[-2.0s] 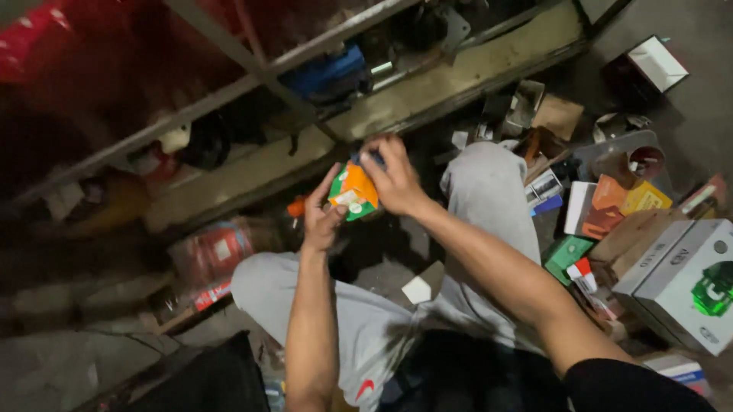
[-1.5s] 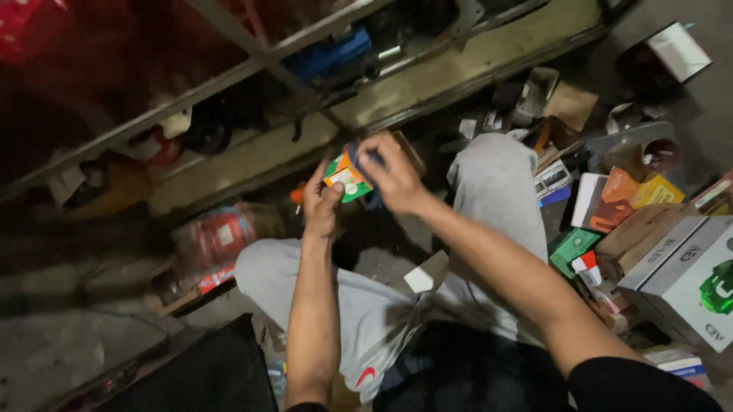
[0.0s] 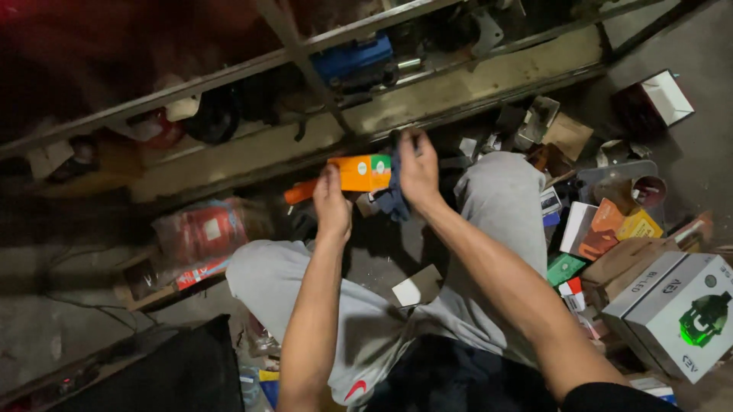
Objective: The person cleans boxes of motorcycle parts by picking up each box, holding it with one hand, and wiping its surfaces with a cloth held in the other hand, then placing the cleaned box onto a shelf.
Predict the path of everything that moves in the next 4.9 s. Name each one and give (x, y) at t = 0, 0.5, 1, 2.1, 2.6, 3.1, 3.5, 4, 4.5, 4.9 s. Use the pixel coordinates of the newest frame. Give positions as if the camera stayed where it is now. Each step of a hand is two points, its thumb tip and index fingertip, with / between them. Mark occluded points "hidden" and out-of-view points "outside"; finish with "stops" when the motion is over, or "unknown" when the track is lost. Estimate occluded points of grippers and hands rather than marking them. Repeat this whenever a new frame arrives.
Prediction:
small orange and green box: (360, 173) (362, 168) (352, 164) (355, 174) (356, 187) (360, 194) (374, 194) (355, 197) stops
dark blue cloth: (394, 189) (400, 145) (384, 153) (380, 173) (371, 177) (378, 173) (389, 161) (377, 184) (377, 181) (380, 173)
left hand: (331, 167)/(342, 162) (337, 162)/(348, 158) (328, 158)/(337, 149) (338, 167)/(350, 160) (347, 172)/(356, 164) (345, 176)/(346, 163) (371, 181)/(357, 163) (338, 176)/(355, 169) (334, 176)/(352, 170) (328, 175)/(343, 173)
right hand: (400, 137)/(396, 130) (395, 126)/(400, 124) (384, 144)/(392, 137) (365, 186)/(368, 155) (369, 180)/(361, 157) (370, 174)/(372, 151) (371, 165)/(375, 153) (364, 186)/(369, 167) (363, 190)/(369, 169) (369, 173)/(374, 161)

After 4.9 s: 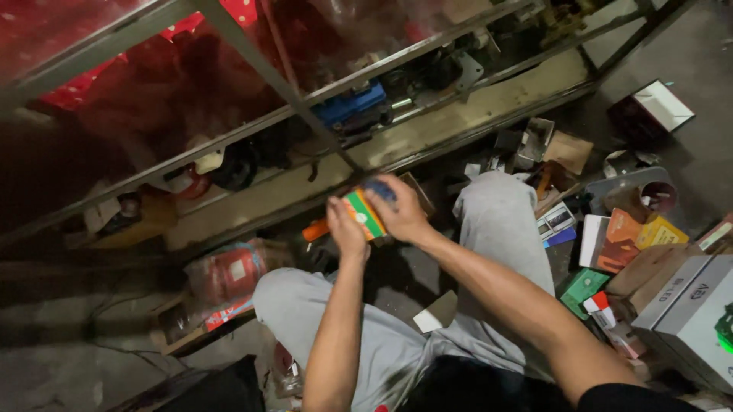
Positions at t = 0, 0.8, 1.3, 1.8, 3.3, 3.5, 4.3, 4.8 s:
small orange and green box: (364, 214) (366, 218) (371, 203) (358, 197) (363, 217) (344, 202) (366, 215) (371, 210)
dark blue cloth: (380, 191) (376, 185) (393, 196) (373, 198) (369, 196) (379, 186) (382, 192) (394, 208)
left hand: (334, 197)/(348, 195) (334, 197)/(356, 195) (365, 203)/(359, 188) (347, 196)/(357, 183) (341, 198)/(353, 195) (319, 197)/(334, 186) (334, 193)/(345, 187) (365, 202)/(363, 181)
right hand: (370, 192)/(374, 180) (368, 194)/(364, 177) (379, 185)/(380, 171) (366, 208)/(360, 191) (364, 196)/(366, 181) (372, 188)/(376, 174) (373, 188)/(369, 180) (395, 172)/(387, 167)

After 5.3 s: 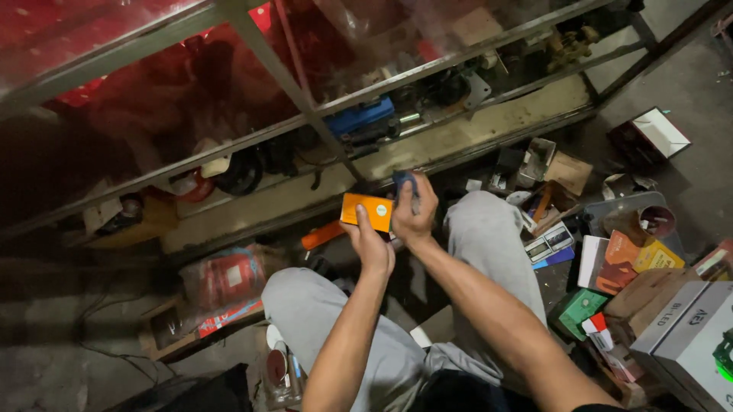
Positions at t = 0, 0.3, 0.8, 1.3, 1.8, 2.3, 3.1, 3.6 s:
small orange and green box: (366, 212) (378, 209) (365, 209) (314, 195) (318, 196) (317, 190) (273, 228) (230, 243)
dark blue cloth: (404, 189) (411, 182) (360, 213) (389, 210) (405, 229) (337, 255) stops
left hand: (356, 209)/(352, 200) (375, 208)/(355, 190) (372, 218)/(357, 197) (321, 191)/(291, 183) (325, 190)/(293, 183) (315, 185)/(287, 184) (259, 225)/(251, 205) (230, 239)/(213, 230)
right hand: (406, 180)/(402, 175) (451, 151)/(427, 152) (384, 220)/(376, 205) (398, 175)/(401, 173) (415, 203)/(421, 197) (381, 183)/(382, 176) (291, 244)/(245, 204) (260, 257)/(187, 230)

